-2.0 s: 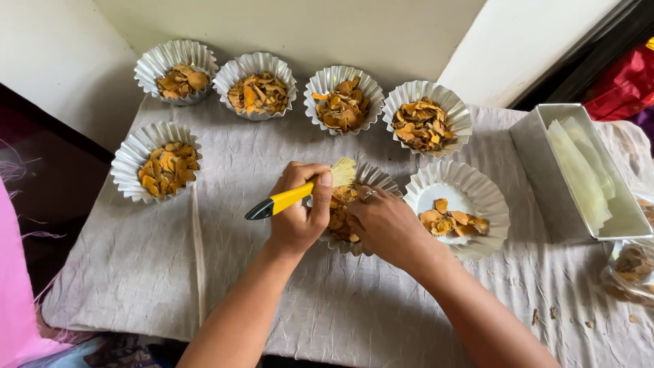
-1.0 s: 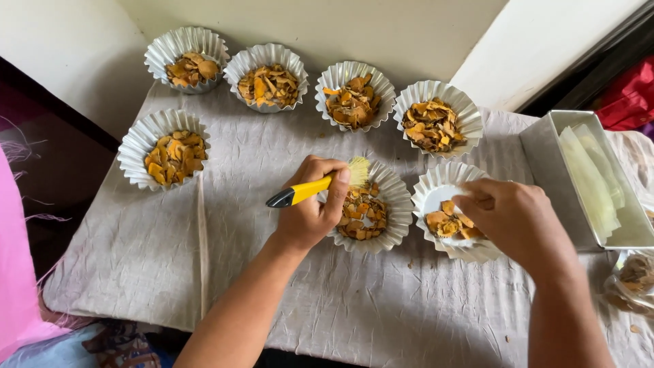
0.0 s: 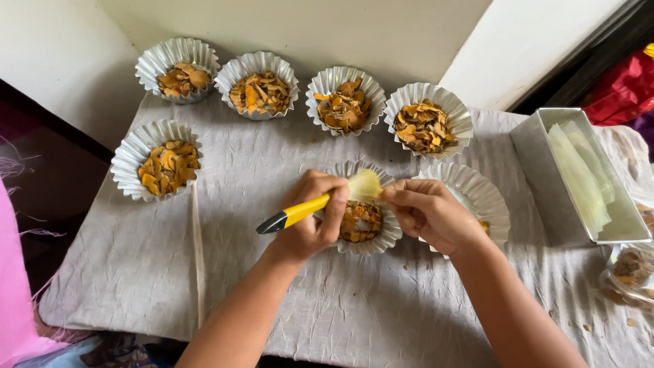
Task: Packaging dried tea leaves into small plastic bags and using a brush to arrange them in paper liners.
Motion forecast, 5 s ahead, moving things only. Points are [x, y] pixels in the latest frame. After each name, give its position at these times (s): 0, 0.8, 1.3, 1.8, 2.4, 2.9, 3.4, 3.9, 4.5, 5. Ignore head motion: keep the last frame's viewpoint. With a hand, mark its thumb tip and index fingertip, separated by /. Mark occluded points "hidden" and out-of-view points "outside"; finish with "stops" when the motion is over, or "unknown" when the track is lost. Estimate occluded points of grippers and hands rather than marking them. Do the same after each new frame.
yellow-handled brush: [317, 204] [292, 191] [310, 195] [298, 187] [291, 189] [307, 189] [294, 184] [302, 195] [300, 184] [311, 182]
left hand: [345, 192]/[347, 188] [318, 172]/[321, 166] [340, 183]/[343, 183] [325, 173]/[324, 172] [323, 174]/[327, 174] [334, 180]/[335, 175] [322, 169]/[325, 169] [332, 181]/[335, 178] [326, 170]/[329, 168] [333, 168]/[336, 164]
right hand: [388, 193]/[389, 201] [338, 210]/[337, 202] [389, 186]/[383, 192] [428, 213]/[432, 193] [366, 206]/[367, 195] [458, 220]/[461, 215] [341, 227]/[344, 220] [370, 190]/[368, 197] [403, 210]/[408, 200] [373, 204]/[379, 201]

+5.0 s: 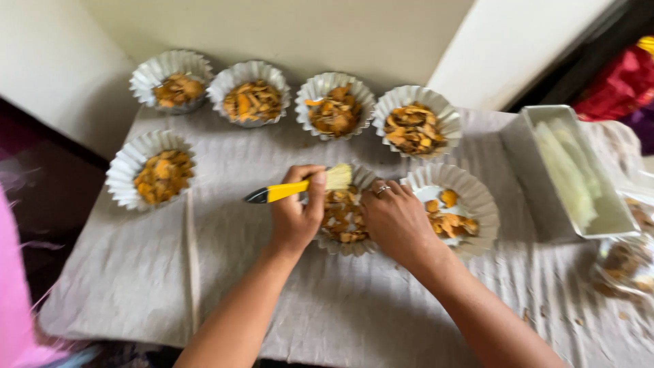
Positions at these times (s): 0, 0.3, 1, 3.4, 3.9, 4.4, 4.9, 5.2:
yellow-handled brush: [297, 187] [302, 188] [327, 180] [332, 188] [332, 190] [332, 190] [339, 194] [340, 195]
fluted metal tin of small dried slices: [353, 210] [353, 210] [353, 210] [353, 210] [353, 210] [353, 210] [353, 210] [375, 208]
left hand: [318, 173]/[322, 170] [327, 176]/[331, 172] [354, 167]/[358, 166] [357, 183]/[355, 177] [355, 186]/[354, 180] [355, 185]/[353, 179] [357, 191]/[356, 182] [353, 192]/[346, 186]
right hand: [363, 206]/[368, 203] [385, 211]/[386, 209] [438, 214]/[436, 209] unknown

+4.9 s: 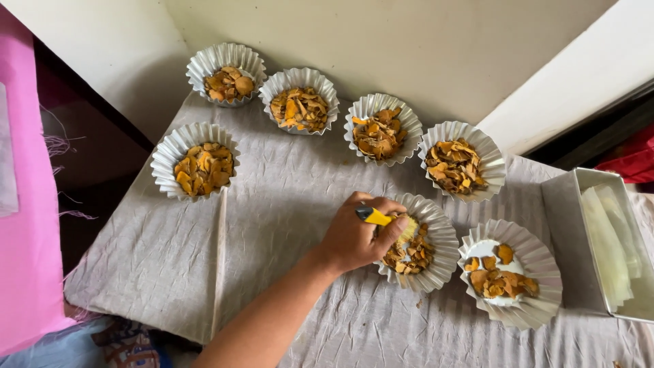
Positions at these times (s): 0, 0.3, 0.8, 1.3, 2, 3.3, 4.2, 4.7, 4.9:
yellow-handled brush: [383, 220] [384, 222] [312, 199] [284, 200] [303, 213] [302, 197] [306, 214] [325, 212] [333, 217]
wide fluted metal tin: [509, 273] [509, 273] [440, 246] [450, 238] [450, 238] [450, 238] [450, 238] [461, 245] [477, 259]
fluted metal tin of small dried slices: [413, 242] [404, 234] [347, 210] [363, 223] stops
left hand: [404, 222]/[402, 211] [399, 221]/[391, 214] [329, 195]/[326, 190] [312, 190]/[313, 183] [327, 201]/[332, 196] [327, 186]/[327, 182] [334, 205]/[336, 196] [350, 206]/[349, 197] [360, 215]/[361, 202]
right hand: [557, 367]/[577, 327] [485, 342]/[499, 304] [431, 302]/[417, 276] [370, 229]/[367, 220] [374, 203]/[370, 198] [342, 222]/[342, 213] [445, 251]/[441, 233] [435, 300]/[446, 290] [455, 319]/[472, 298]

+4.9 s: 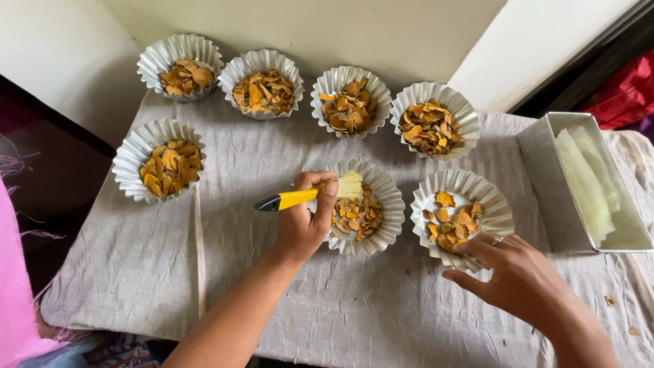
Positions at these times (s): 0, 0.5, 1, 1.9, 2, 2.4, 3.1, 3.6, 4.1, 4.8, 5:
yellow-handled brush: [306, 195] [293, 192] [313, 224] [280, 191] [283, 192] [307, 218] [287, 203] [277, 199] [312, 216] [294, 203] [289, 203]
left hand: [332, 188]/[333, 176] [320, 182]/[321, 171] [346, 214]/[350, 200] [306, 178]/[307, 168] [309, 180]/[310, 170] [337, 205]/[339, 195] [314, 191]/[314, 180] [307, 184]/[305, 177] [339, 201]/[342, 192] [320, 191]/[321, 172] [313, 190]/[312, 170]
right hand: [446, 281]/[461, 257] [353, 223]/[361, 219] [380, 190]/[381, 188] [348, 194]/[347, 190] [348, 197]/[346, 190] [360, 190]/[358, 186] [443, 221]/[453, 227] [341, 194]/[346, 189] [375, 179]/[374, 181] [421, 219]/[418, 201] [361, 209]/[370, 198]

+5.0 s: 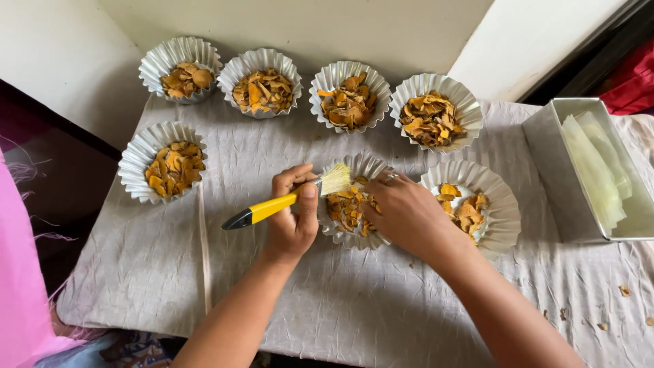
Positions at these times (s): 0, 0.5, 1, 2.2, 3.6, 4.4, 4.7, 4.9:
yellow-handled brush: [285, 200] [301, 216] [294, 198] [281, 195] [289, 193] [287, 196] [277, 201] [299, 200]
left hand: [309, 187]/[308, 167] [332, 205]/[332, 183] [320, 190]/[321, 176] [307, 181]/[309, 169] [316, 181]/[313, 172] [316, 184]/[313, 174] [306, 188]/[312, 180] [331, 194]/[335, 189]
right hand: [359, 204]/[368, 194] [373, 189]/[369, 193] [440, 221]/[452, 217] [346, 200]/[353, 189] [359, 212]/[358, 205] [349, 202]/[360, 204] [376, 188]/[373, 182] [376, 192]/[372, 186]

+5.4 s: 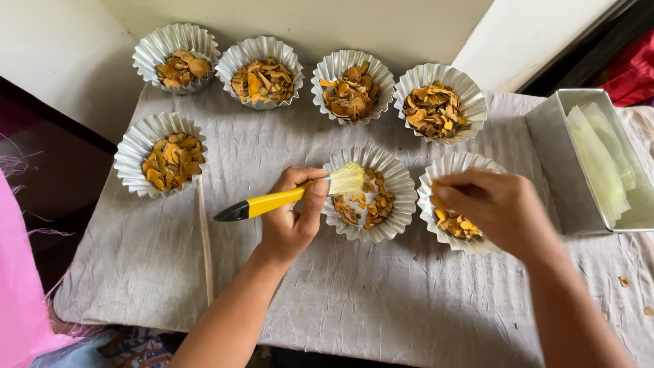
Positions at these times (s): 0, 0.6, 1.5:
yellow-handled brush: [289, 196] [276, 186] [306, 199]
left hand: [320, 188]/[323, 176] [305, 171]/[304, 158] [338, 195]/[342, 181]
right hand: [442, 202]/[439, 186] [338, 207]/[341, 189] [390, 184]/[382, 181]

